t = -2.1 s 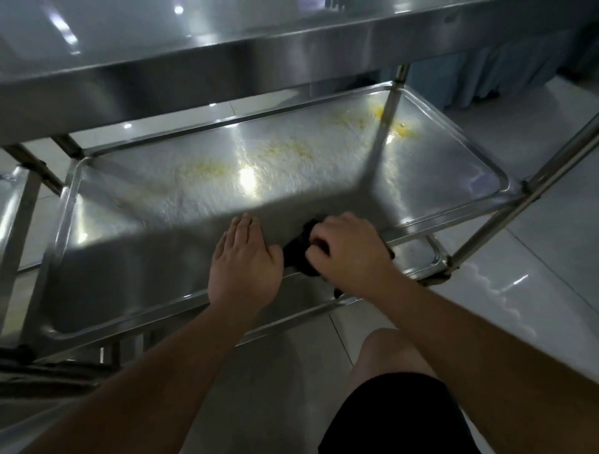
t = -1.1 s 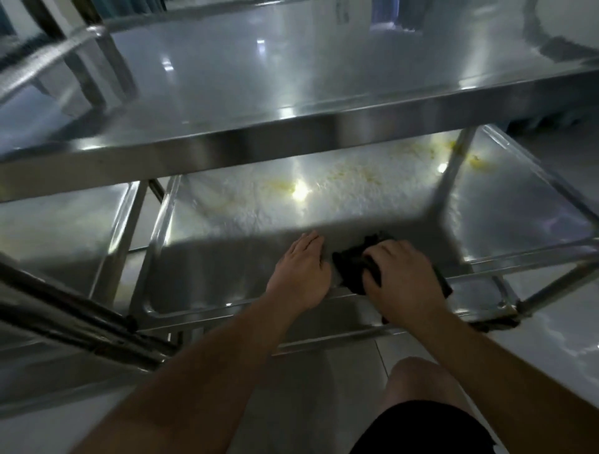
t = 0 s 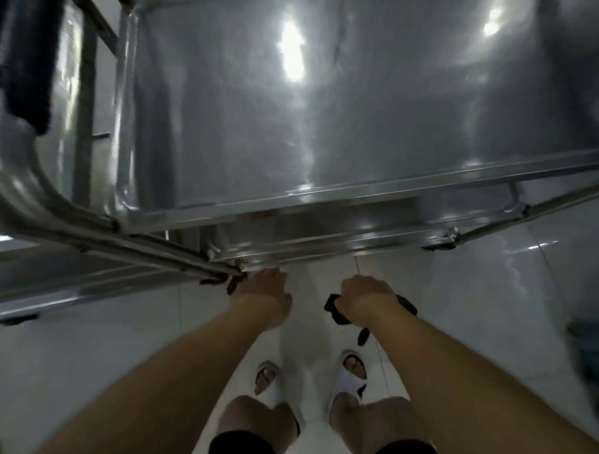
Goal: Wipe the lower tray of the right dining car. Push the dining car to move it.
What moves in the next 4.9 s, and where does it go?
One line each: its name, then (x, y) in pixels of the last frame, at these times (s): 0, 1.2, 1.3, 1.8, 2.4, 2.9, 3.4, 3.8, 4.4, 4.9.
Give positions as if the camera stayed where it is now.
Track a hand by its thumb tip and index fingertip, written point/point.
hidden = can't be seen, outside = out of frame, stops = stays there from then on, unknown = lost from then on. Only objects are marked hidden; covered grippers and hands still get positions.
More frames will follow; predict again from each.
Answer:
black cleaning cloth: (354, 315) hidden hidden hidden outside outside outside outside outside outside

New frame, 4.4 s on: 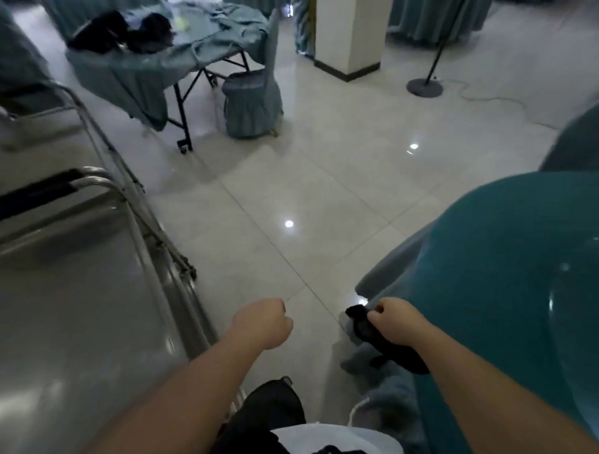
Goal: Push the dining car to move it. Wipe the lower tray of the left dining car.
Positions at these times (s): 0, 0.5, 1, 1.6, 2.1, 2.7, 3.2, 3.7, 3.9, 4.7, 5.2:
black cleaning cloth: (384, 344) (292, 222) (235, 184) (222, 237) (235, 276) (223, 361) (220, 415) (179, 353) (161, 339) (131, 375) (170, 448)
left hand: (287, 316)/(280, 312) (230, 233)/(228, 237) (191, 223)/(194, 229) (237, 291)/(240, 302) (262, 321)/(268, 322) (245, 399)/(244, 421) (223, 426)/(226, 427) (225, 421)/(229, 417) (226, 423)/(231, 419) (223, 422)/(227, 414) (225, 420)/(227, 412)
right hand: (372, 313)/(383, 325) (282, 211)/(290, 213) (218, 179)/(226, 180) (203, 247)/(211, 243) (220, 289)/(226, 281) (210, 370)/(215, 363) (228, 418)/(227, 426) (179, 351)/(169, 357) (158, 338)/(157, 335) (137, 381)/(127, 379) (177, 447)/outside

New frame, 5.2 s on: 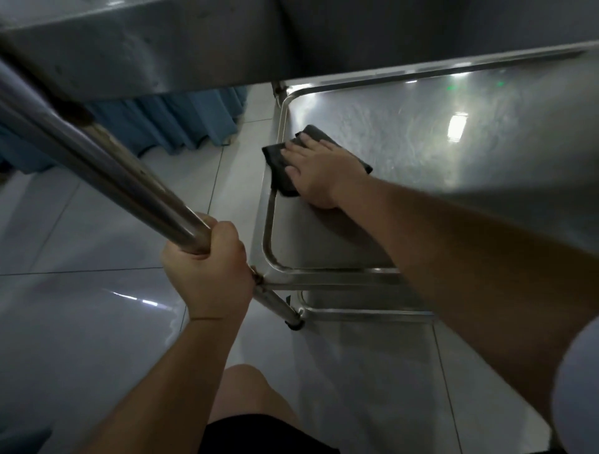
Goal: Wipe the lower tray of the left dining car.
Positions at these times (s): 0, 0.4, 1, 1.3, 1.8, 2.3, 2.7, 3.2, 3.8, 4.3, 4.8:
black cleaning cloth: (299, 163) (463, 118) (300, 241) (449, 225) (458, 217) outside outside (483, 178) outside (481, 132) outside
left hand: (227, 230)/(231, 239) (228, 222)/(232, 232) (219, 215)/(219, 233) (226, 222)/(230, 225) (395, 294)/(398, 278) (459, 219)/(438, 200) (459, 217)/(438, 199) (447, 215)/(437, 199) (456, 219)/(432, 195) stops
right hand: (289, 166)/(286, 149) (450, 123)/(458, 104) (291, 255)/(277, 234) (435, 242)/(425, 203) (445, 227)/(431, 194) outside/(593, 181) outside (473, 191)/(445, 171) outside (483, 156)/(470, 154) outside

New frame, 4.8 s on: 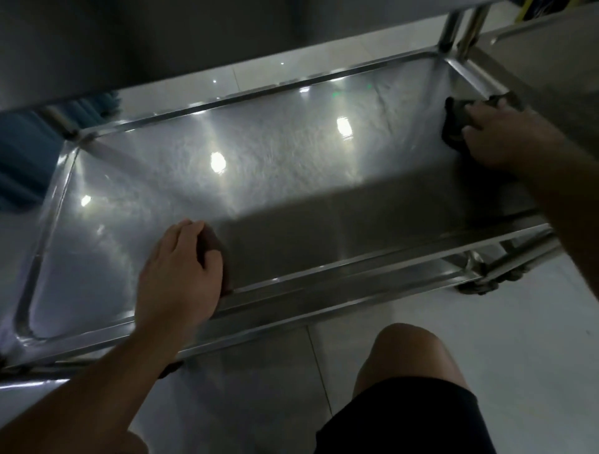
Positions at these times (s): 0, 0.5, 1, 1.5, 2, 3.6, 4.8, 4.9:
black cleaning cloth: (472, 122) (395, 173) (359, 218) (282, 250) (273, 252) (266, 378) (145, 345) (152, 337)
left hand: (209, 249)/(201, 230) (204, 253)/(200, 229) (208, 252)/(201, 229) (209, 250)/(199, 223) (216, 256)/(195, 224) (198, 385)/(205, 349) (124, 363)/(120, 356) (120, 358)/(120, 353)
right hand: (463, 131)/(471, 109) (400, 178)/(386, 157) (336, 226)/(348, 203) (281, 258)/(288, 226) (261, 261)/(283, 224) (241, 406)/(264, 394) (139, 347)/(146, 346) (140, 359)/(134, 351)

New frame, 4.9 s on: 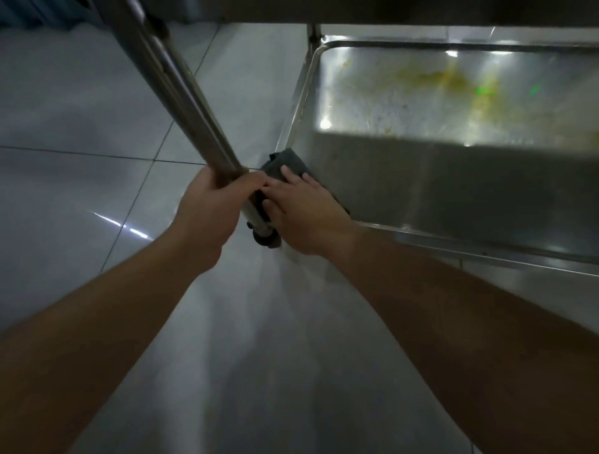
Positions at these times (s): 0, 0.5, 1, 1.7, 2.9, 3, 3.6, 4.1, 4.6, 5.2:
black cleaning cloth: (286, 182) (552, 190) (292, 155) (395, 128) (473, 226) (472, 227) (523, 228) outside (521, 180) outside
left hand: (260, 174)/(254, 173) (258, 167)/(252, 176) (256, 173)/(255, 179) (263, 173)/(253, 178) (344, 301)/(337, 295) (376, 267)/(369, 268) (428, 210)/(414, 186) (498, 212)/(472, 181) (483, 216)/(463, 184) (483, 218)/(466, 183)
right hand: (266, 201)/(256, 191) (538, 206)/(555, 201) (279, 172)/(271, 144) (376, 138)/(387, 122) (493, 258)/(464, 216) (492, 260)/(463, 219) (507, 259)/(482, 218) outside (514, 201)/(496, 175) outside

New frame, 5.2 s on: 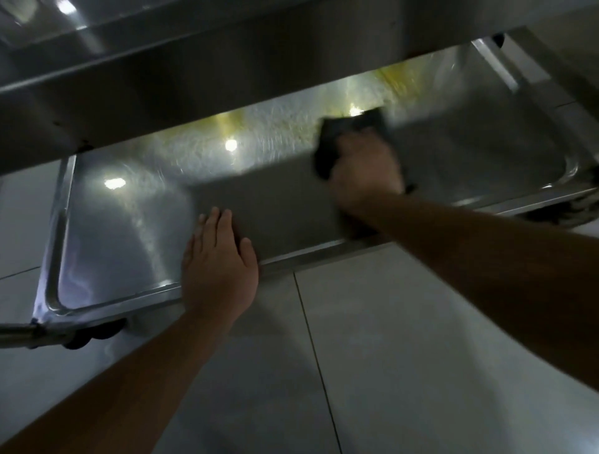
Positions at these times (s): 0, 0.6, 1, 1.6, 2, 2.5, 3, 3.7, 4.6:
black cleaning cloth: (352, 140) (503, 106) (356, 195) (485, 166) (365, 183) (523, 164) (282, 253) (260, 253) (306, 178)
left hand: (239, 239)/(221, 212) (238, 241)/(221, 212) (243, 242)/(225, 213) (242, 243)/(224, 214) (243, 243)/(225, 214) (243, 243)/(225, 214) (238, 239)/(225, 210) (119, 303)/(109, 272) (113, 305)/(106, 268)
right hand: (343, 165)/(346, 149) (494, 124)/(503, 98) (361, 209)/(342, 188) (473, 172)/(503, 171) (370, 188)/(365, 171) (518, 164)/(555, 173) (278, 260)/(280, 249) (263, 259)/(253, 242) (302, 184)/(326, 170)

